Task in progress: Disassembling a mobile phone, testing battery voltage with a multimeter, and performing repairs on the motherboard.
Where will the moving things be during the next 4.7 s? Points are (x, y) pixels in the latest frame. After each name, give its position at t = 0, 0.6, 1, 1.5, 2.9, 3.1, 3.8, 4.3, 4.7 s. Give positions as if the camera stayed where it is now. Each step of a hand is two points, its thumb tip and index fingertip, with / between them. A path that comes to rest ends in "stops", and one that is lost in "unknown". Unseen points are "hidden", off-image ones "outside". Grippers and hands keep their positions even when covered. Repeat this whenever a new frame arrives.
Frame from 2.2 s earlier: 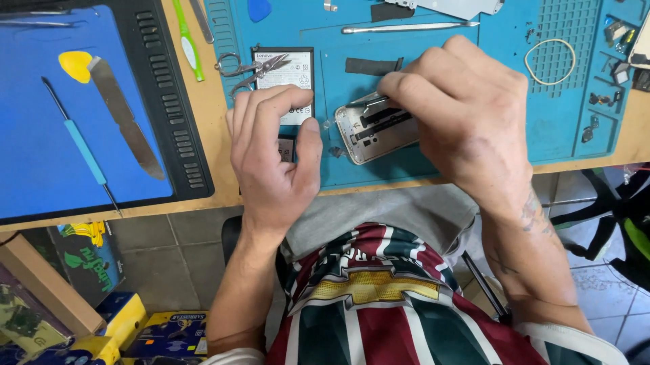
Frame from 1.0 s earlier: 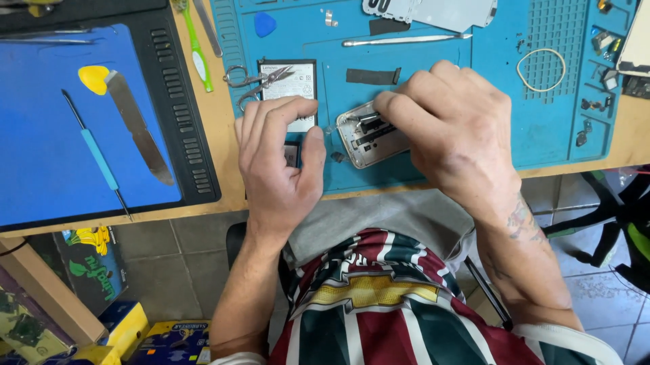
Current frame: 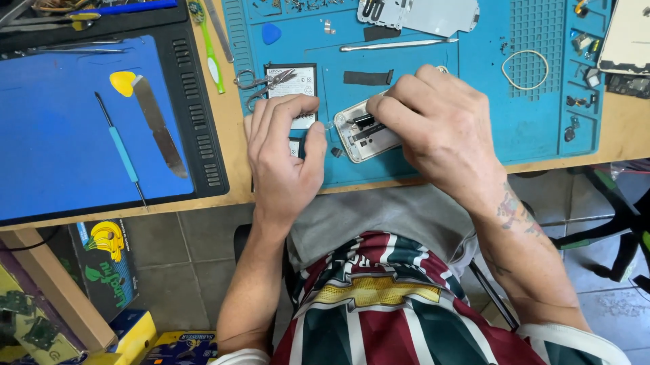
phone battery with white label and silver back: (364, 119) (571, 121) (545, 104) (484, 109) (504, 114) (498, 119) (481, 129) stops
opened phone with exposed motherboard: (374, 132) (418, 113) (415, 113) (396, 125) (413, 112) (405, 108) (387, 135) stops
left hand: (314, 123)/(317, 108) (404, 149)/(402, 84) (413, 151)/(387, 88) (421, 149)/(370, 103) (461, 160)/(460, 138) (461, 164)/(460, 133) (573, 189)/(578, 142) (634, 189)/outside outside
right hand: (414, 89)/(382, 106) (604, 117)/(599, 116) (564, 113)/(617, 64) (499, 123)/(526, 90) (476, 110)/(476, 116) (464, 135)/(479, 104) outside outside outside

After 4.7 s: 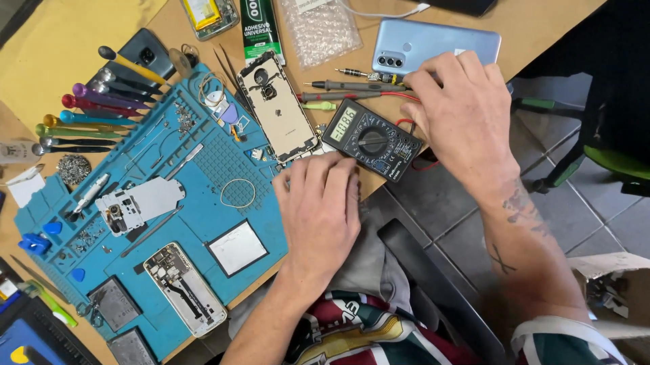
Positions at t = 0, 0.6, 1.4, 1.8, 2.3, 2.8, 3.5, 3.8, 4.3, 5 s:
phone battery with white label and silver back: (238, 248) (238, 248) (238, 248) (238, 248) (238, 248) (238, 248) (243, 254) (241, 228) (243, 231) (245, 239)
black digital multimeter: (372, 140) (372, 142) (377, 140) (379, 142) (360, 148) stops
red-tipped multimeter probe: (340, 96) (327, 87) (358, 71) (329, 186) (301, 300) (229, 297) (223, 341) (225, 343) (226, 332) (201, 325)
black-tipped multimeter probe: (347, 86) (335, 76) (379, 90) (346, 195) (311, 305) (262, 298) (238, 227) (258, 244) (260, 229) (236, 215)
left hand: (350, 174)/(352, 166) (333, 172)/(340, 142) (384, 140)/(363, 145) (382, 143)/(361, 148) (271, 317)/(268, 306) (224, 304)/(222, 299) (222, 332)/(230, 327) (231, 336)/(229, 332) (239, 313)/(228, 305) (209, 306)/(217, 287)
right hand: (406, 105)/(416, 84) (371, 68)/(377, 76) (395, 103)/(408, 99) (649, 186)/(613, 195) (308, 336)/(319, 336) (261, 324)/(272, 309) (259, 264)/(230, 222) (262, 223)/(254, 235) (274, 234)/(255, 220) (235, 244)/(232, 226)

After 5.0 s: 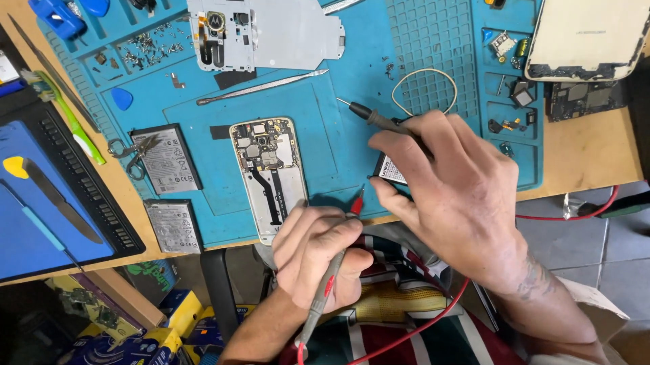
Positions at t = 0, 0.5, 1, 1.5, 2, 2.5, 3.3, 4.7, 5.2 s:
phone battery with white label and silver back: (391, 167) (413, 146) stops
red-tipped multimeter probe: (330, 272) (296, 236) (296, 203) (303, 199) (308, 200) (309, 201) (311, 204) (321, 202) (318, 206)
black-tipped multimeter probe: (396, 129) (432, 144) (433, 258) (409, 264) (411, 262) (411, 264) (411, 259) (463, 252) (427, 174)
left hand: (366, 261)/(356, 226) (334, 239)/(346, 206) (331, 210)/(346, 188) (339, 207)/(352, 186) (341, 209)/(352, 188) (343, 210)/(353, 188) (342, 213)/(351, 192) (357, 205)/(351, 191) (347, 207)/(347, 190)
right hand: (371, 167)/(383, 141) (434, 202)/(414, 152) (398, 257)/(405, 243) (387, 267)/(388, 241) (388, 264)/(387, 237) (388, 269)/(389, 240) (385, 266)/(388, 237) (430, 261)/(430, 233) (377, 199)/(393, 180)

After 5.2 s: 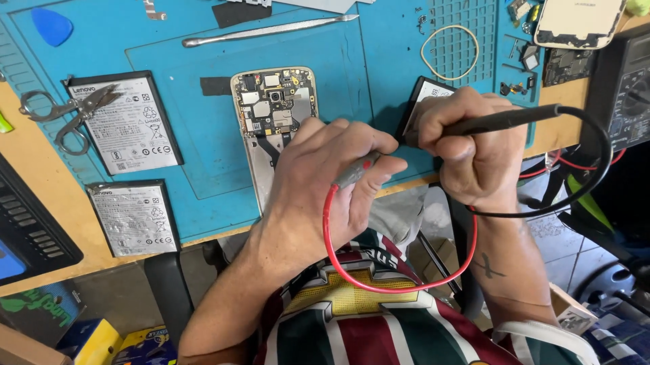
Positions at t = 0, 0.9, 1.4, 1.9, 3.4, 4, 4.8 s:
black-tipped multimeter probe: (493, 122) (481, 120) (480, 119) (472, 119) (448, 127) (464, 111) (473, 106)
right hand: (453, 148)/(431, 139) (440, 141)/(423, 136) (436, 141)/(420, 136) (434, 141)/(416, 136) (421, 142)/(403, 136) (427, 134)/(403, 129) (432, 135)/(412, 129)

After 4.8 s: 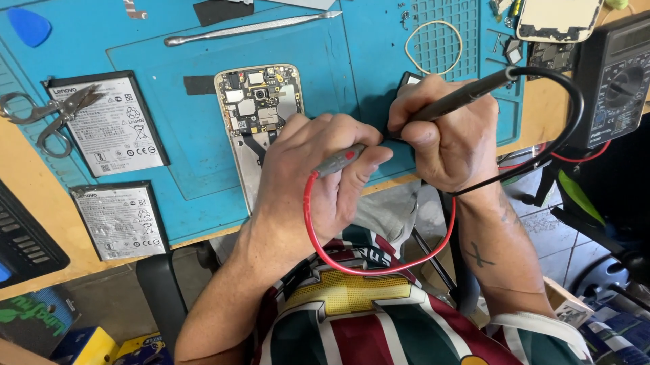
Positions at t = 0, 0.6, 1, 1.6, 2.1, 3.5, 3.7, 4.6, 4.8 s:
black-tipped multimeter probe: (457, 100) (451, 102) (447, 104) (428, 105) stops
right hand: (417, 129)/(398, 126) (411, 132)/(395, 125) (412, 135)/(394, 126) (406, 131)/(385, 126) (404, 127)/(386, 124) stops

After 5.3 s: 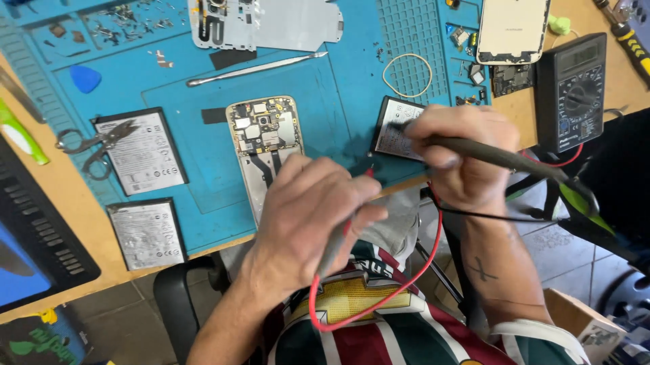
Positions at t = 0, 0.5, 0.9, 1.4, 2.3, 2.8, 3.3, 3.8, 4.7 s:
phone battery with white label and silver back: (404, 130) (395, 139) (394, 128) (389, 131) (391, 109) (401, 106) stops
red-tipped multimeter probe: (340, 231) (124, 247) (122, 266) (122, 271) (95, 198) (294, 236) (303, 231) (311, 230) (304, 251)
black-tipped multimeter probe: (482, 154) (407, 130) (415, 103) (405, 104) (419, 102) (434, 145) (442, 143) (450, 205) (401, 175)
black-edged Lenovo battery: (141, 151) (141, 151) (141, 151) (141, 151) (84, 142) (367, 188) (368, 192) (374, 214) (365, 155)
wrinkled Lenovo battery: (147, 234) (148, 232) (149, 230) (156, 230) (170, 223) stops
left hand: (386, 210)/(372, 189) (189, 229)/(174, 225) (200, 236)/(144, 253) (193, 235)/(144, 260) (111, 188)/(108, 174) (332, 213)/(319, 227) (346, 221)/(328, 234) (362, 225)/(339, 242) (334, 297)/(328, 206)
right hand: (430, 152)/(410, 132) (365, 160)/(385, 119) (368, 155)/(394, 100) (361, 154)/(384, 93) (376, 148)/(402, 95) (387, 176)/(414, 126) (396, 167)/(415, 128) (405, 221)/(441, 191) (366, 204)/(392, 170)

